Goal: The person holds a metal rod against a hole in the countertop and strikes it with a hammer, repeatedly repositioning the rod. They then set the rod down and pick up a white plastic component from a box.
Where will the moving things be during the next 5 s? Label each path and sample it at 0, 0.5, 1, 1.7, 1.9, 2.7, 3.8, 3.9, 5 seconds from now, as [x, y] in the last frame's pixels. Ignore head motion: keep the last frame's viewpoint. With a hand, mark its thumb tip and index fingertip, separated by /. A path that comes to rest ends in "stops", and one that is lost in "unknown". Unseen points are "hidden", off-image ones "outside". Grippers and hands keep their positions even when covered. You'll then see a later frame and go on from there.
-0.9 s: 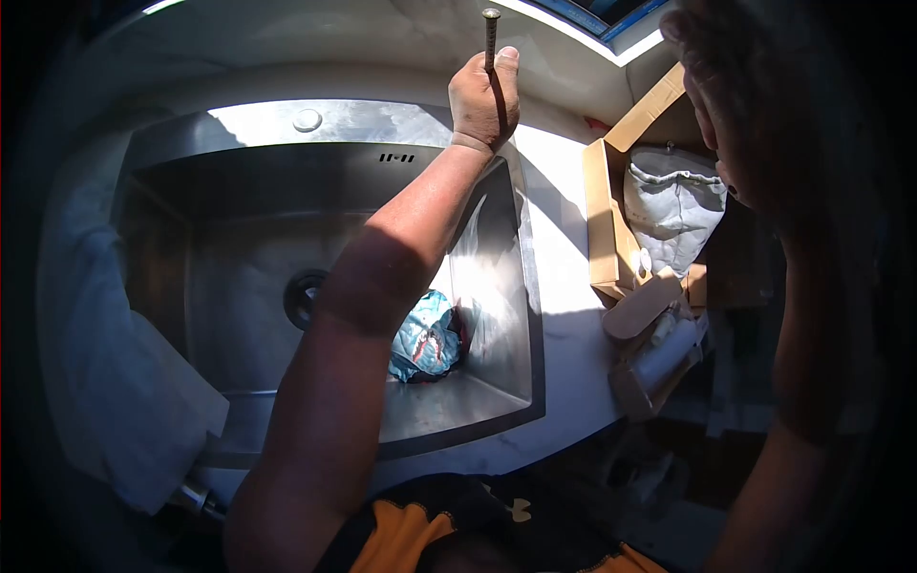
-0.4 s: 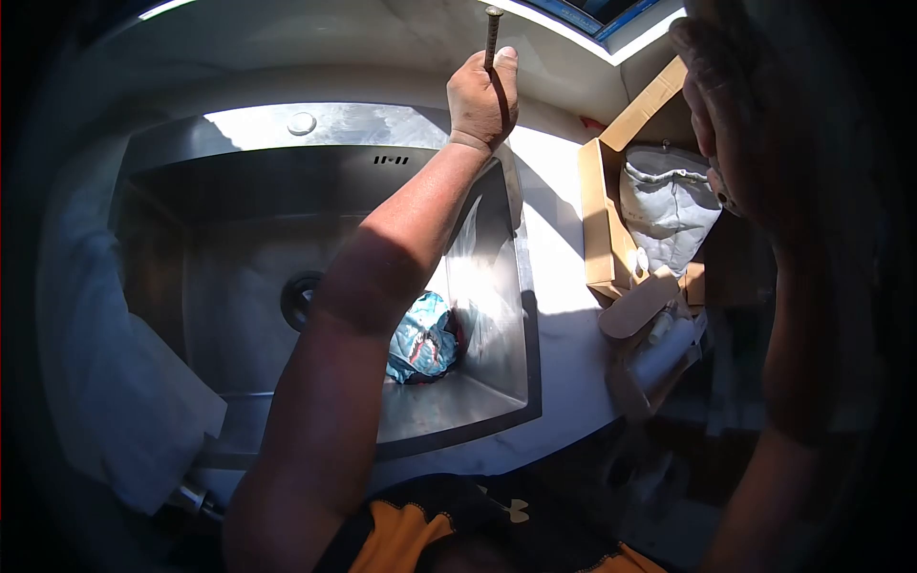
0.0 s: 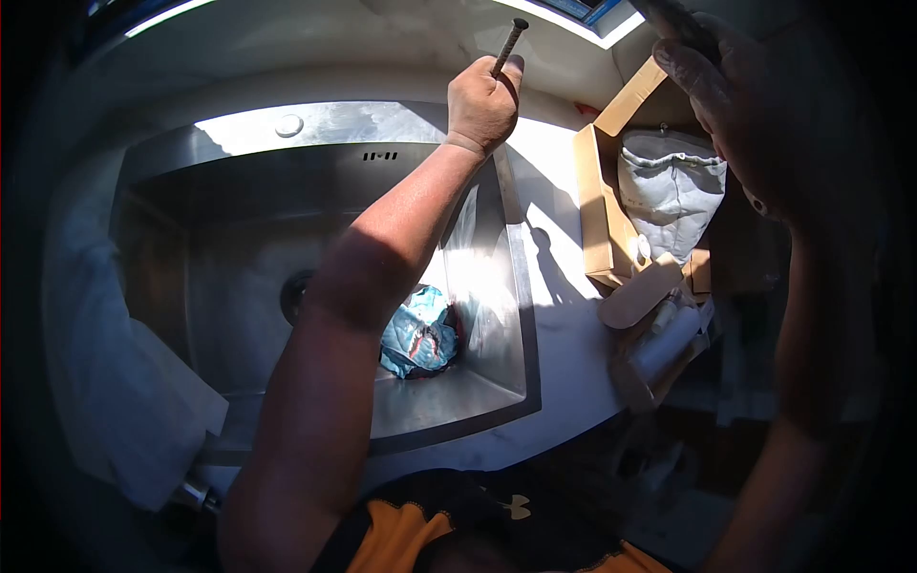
long metal rod: [496, 74] [456, 32] [462, 56] [473, 68] [471, 51] [480, 50] [462, 153] [466, 151] [496, 56]
claw hammer: [688, 32] [724, 173] [718, 215] [677, 31] outside [737, 220] [703, 298] [699, 296] [702, 307]
left hand: [513, 51]/[498, 82] outside/[467, 34] [478, 25]/[465, 58] [489, 33]/[486, 70] [494, 33]/[488, 69] [512, 19]/[503, 41] [496, 159]/[481, 161] [500, 157]/[484, 160] [530, 29]/[519, 53]
right hand: [685, 62]/[699, 82] [717, 203]/[704, 215] [713, 254]/[696, 257] [704, 105]/[693, 96] [659, 32]/[660, 32] [734, 251]/[715, 243] [707, 322]/[688, 310] [705, 323]/[685, 310] [695, 337]/[689, 318]

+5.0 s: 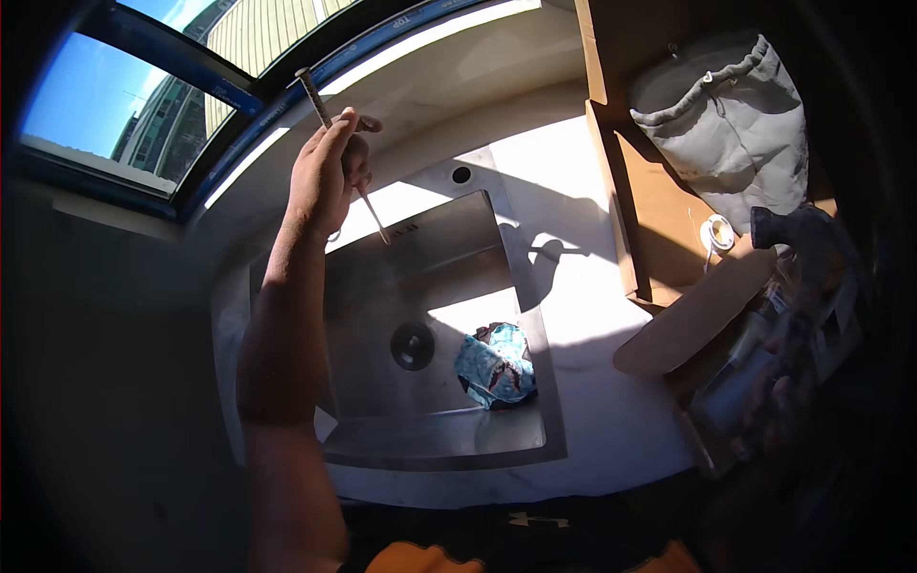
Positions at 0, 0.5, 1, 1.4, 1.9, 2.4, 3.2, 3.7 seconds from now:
long metal rod: [347, 160] [378, 230] [424, 229] [469, 216] [477, 261] [554, 415] [632, 419] [610, 429]
claw hammer: [805, 315] [812, 319] [825, 317] [852, 320] [822, 267] stops
left hand: [353, 115]/[378, 129] [386, 215]/[413, 228] [444, 193]/[451, 184] [494, 214]/[465, 177] [514, 267]/[495, 249] [602, 467]/[612, 454] [643, 465]/[665, 451] [607, 458]/[634, 442]
right hand: [774, 379]/[781, 337] [780, 399]/[781, 347] [796, 377]/[802, 342] [840, 350]/[857, 335] [820, 290]/[836, 274] [863, 280]/[861, 272] [864, 347]/[867, 334] [836, 337]/[837, 302]

